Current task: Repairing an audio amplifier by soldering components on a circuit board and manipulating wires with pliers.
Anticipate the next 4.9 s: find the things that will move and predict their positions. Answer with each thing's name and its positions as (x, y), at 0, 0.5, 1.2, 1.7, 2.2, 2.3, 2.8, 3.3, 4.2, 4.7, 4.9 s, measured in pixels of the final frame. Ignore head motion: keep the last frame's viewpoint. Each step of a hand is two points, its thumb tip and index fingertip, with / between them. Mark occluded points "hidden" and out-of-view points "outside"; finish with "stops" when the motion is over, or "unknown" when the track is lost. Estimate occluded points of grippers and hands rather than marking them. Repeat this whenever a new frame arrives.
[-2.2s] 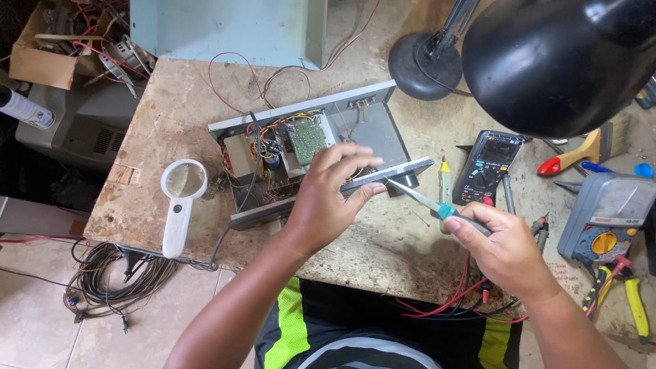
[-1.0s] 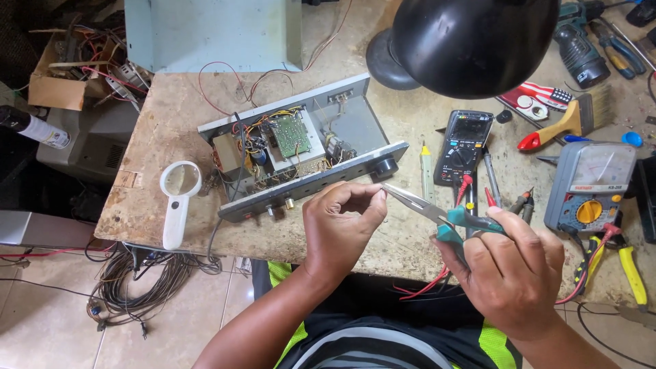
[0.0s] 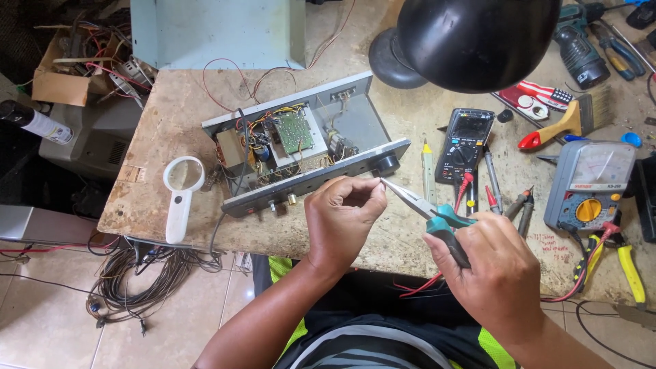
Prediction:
teal-handled needle-nose pliers: (439, 218) (429, 212) (428, 218) (447, 222) (454, 229) (454, 232) (451, 245) (452, 241) (431, 237) (420, 233) (419, 233)
left hand: (380, 187)/(380, 184) (377, 191)/(375, 181) (365, 183)/(370, 179) (389, 202)/(396, 202) (394, 231)/(401, 232) (394, 234)/(400, 232) (392, 257)/(401, 257) (394, 249)/(400, 246) (368, 203)/(370, 198) (359, 197)/(363, 191) (361, 198)/(362, 192)
right hand: (426, 240)/(461, 246) (421, 230)/(458, 244) (422, 242)/(449, 253) (453, 243)/(460, 249) (462, 254)/(466, 247) (462, 254)/(463, 248) (460, 266)/(462, 260) (461, 261)/(459, 253) (428, 256)/(440, 261) (413, 254)/(435, 258) (412, 253)/(433, 257)

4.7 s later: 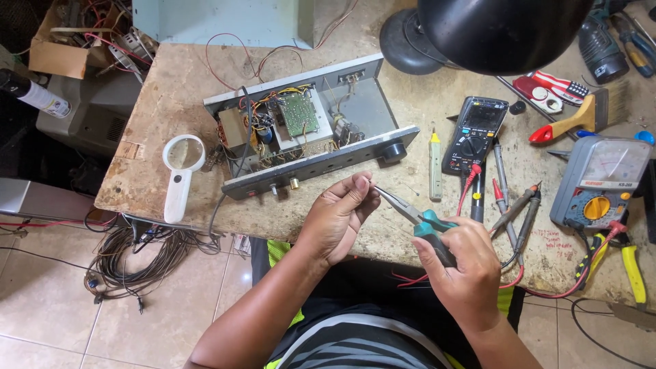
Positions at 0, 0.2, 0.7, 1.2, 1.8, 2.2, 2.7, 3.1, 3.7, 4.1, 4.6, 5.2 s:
teal-handled needle-nose pliers: (424, 222) (423, 222) (423, 223) (442, 219) (459, 231) (454, 223) (443, 217) (437, 198) (401, 151) (392, 136) stops
small green tuner circuit board: (347, 133) (347, 133) (347, 133) (349, 131) (351, 130) (348, 128) (340, 108) (350, 126) (338, 128) stops
left hand: (363, 183)/(368, 177) (366, 184)/(367, 178) (368, 185)/(371, 180) (359, 141)/(371, 134) (328, 122)/(346, 123) (312, 133)/(335, 125) (331, 106)/(327, 89) (347, 103)/(352, 94) (338, 105)/(340, 77) (338, 133)/(337, 79) (343, 135)/(337, 81) (344, 137)/(337, 82)
right hand: (416, 243)/(438, 248) (415, 242)/(437, 247) (413, 242)/(437, 247) (434, 237)/(449, 244) (454, 249)/(465, 257) (450, 240)/(463, 246) (439, 233)/(452, 241) (432, 224)/(453, 215) (396, 172)/(435, 171) (388, 158)/(436, 153) stops

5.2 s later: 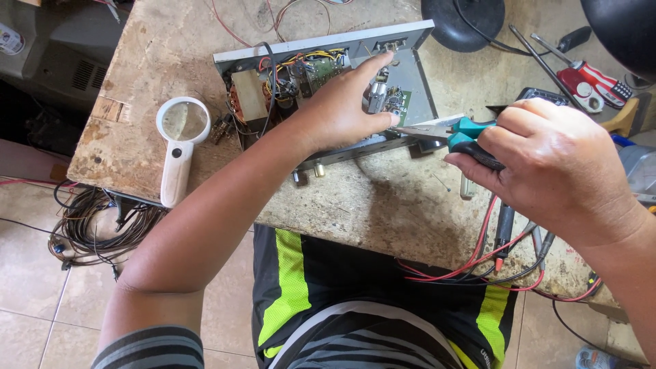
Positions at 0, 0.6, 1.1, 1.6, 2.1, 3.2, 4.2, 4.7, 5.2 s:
teal-handled needle-nose pliers: (460, 134) (458, 133) (463, 133) (473, 134) (476, 205) (555, 237) stops
small green tuner circuit board: (391, 107) (391, 106) (392, 105) (393, 103) (395, 107) (397, 104) (373, 120) (384, 163) (390, 148)
left hand: (394, 121)/(390, 51) (394, 123)/(389, 49) (396, 121)/(389, 50) (397, 123)/(393, 53) (399, 128)/(396, 54) (395, 116)/(395, 56) (362, 128)/(389, 91) (375, 190)/(376, 187) (394, 181)/(398, 181)
right hand: (448, 154)/(509, 160) (447, 151)/(508, 162) (454, 154)/(505, 158) (454, 155)/(505, 159) (458, 229)/(487, 224) (399, 129)/(404, 124) (401, 140)/(404, 136) (404, 169)/(402, 169) (409, 149)/(414, 129)

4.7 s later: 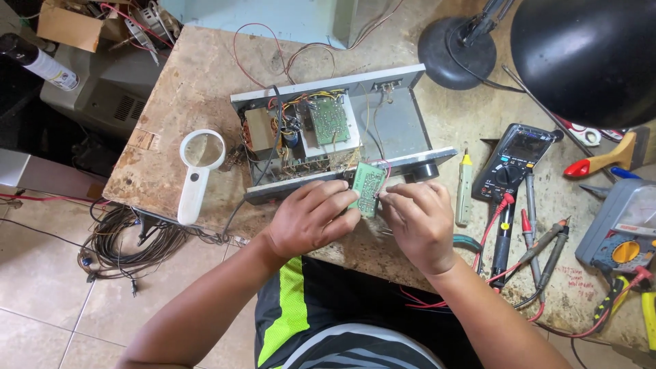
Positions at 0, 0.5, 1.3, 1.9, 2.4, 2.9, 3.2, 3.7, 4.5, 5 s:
small green tuner circuit board: (367, 190) (373, 176) (378, 190) (385, 182) (373, 167) (369, 161) (373, 168) (374, 177) (378, 172) (386, 174)
thin solder wire: hidden hidden hidden hidden hidden hidden hidden hidden (418, 314) (346, 249)
left hand: (357, 213)/(359, 211) (375, 205)/(380, 206) (374, 200)/(360, 190) (382, 191)/(365, 186) (371, 172)/(366, 158) (371, 169)/(373, 149) (371, 179)/(380, 156) (381, 174)/(382, 154) (376, 175)/(386, 162) (381, 175)/(387, 177)
right hand: (386, 195)/(384, 195) (391, 177)/(397, 160) (392, 190)/(398, 169) (406, 180)/(403, 162) (375, 185)/(393, 171) (374, 194)/(389, 187) (401, 196)/(410, 188) (349, 309)/(352, 288) (467, 362)/(439, 352) (372, 223)/(355, 221)

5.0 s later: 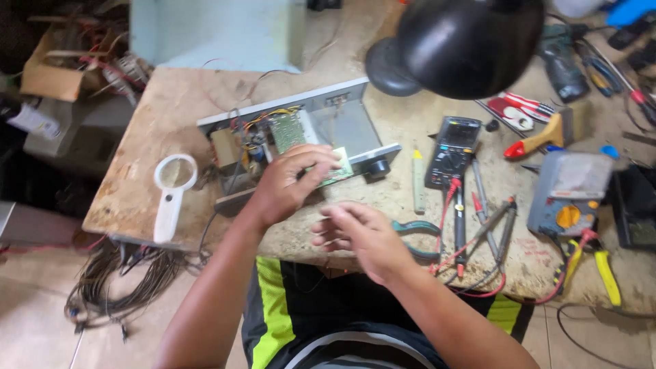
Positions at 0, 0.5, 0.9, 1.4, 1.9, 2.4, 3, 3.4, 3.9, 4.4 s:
grey soldering iron: hidden outside outside outside outside outside (364, 158) (346, 158) (425, 165) (424, 186)
thin solder wire: (313, 241) (347, 277) (349, 283) (353, 282) (356, 281) (343, 276) (313, 277) (310, 275) (306, 273) (287, 226)
left hand: (328, 167)/(337, 169) (319, 159)/(330, 172) (314, 161)/(306, 190) (316, 166)/(304, 192) (320, 168)/(306, 197) (314, 166)/(304, 194) (325, 179)/(317, 197) (330, 173)/(326, 181) (324, 167)/(321, 173) (327, 173)/(321, 181)
right hand: (333, 214)/(319, 215) (430, 218)/(433, 204) (466, 232)/(470, 217) outside outside outside (343, 196)/(357, 194) (343, 184)/(351, 193) (432, 194)/(444, 169) (447, 196)/(440, 187)

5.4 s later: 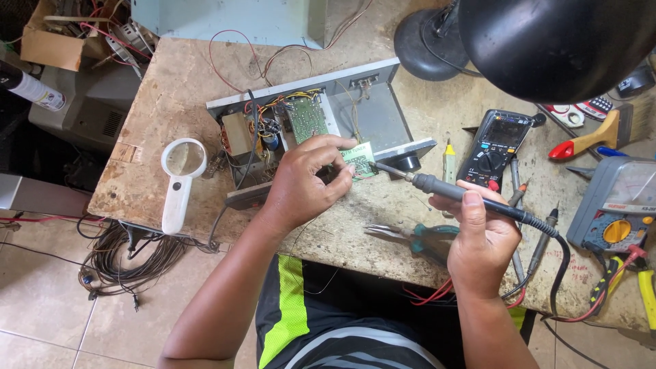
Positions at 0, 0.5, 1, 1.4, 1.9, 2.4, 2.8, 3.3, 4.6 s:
grey soldering iron: (456, 193) (454, 192) (460, 192) (461, 197) (455, 198) (455, 197) (465, 198) (478, 204) outside
left hand: (349, 170)/(341, 180) (350, 169)/(342, 179) (350, 167)/(344, 173) (351, 170)/(346, 173) (351, 173)/(348, 175) (353, 172)/(348, 175) (352, 172)/(347, 174) (352, 162)/(342, 168) (359, 179)/(355, 184)
right hand: (472, 195)/(460, 185) (472, 195)/(461, 186) (479, 198)/(466, 183) (480, 201)/(468, 187) (474, 200)/(462, 188) (471, 200)/(460, 186) (484, 203)/(473, 188) (501, 213)/(492, 200) outside

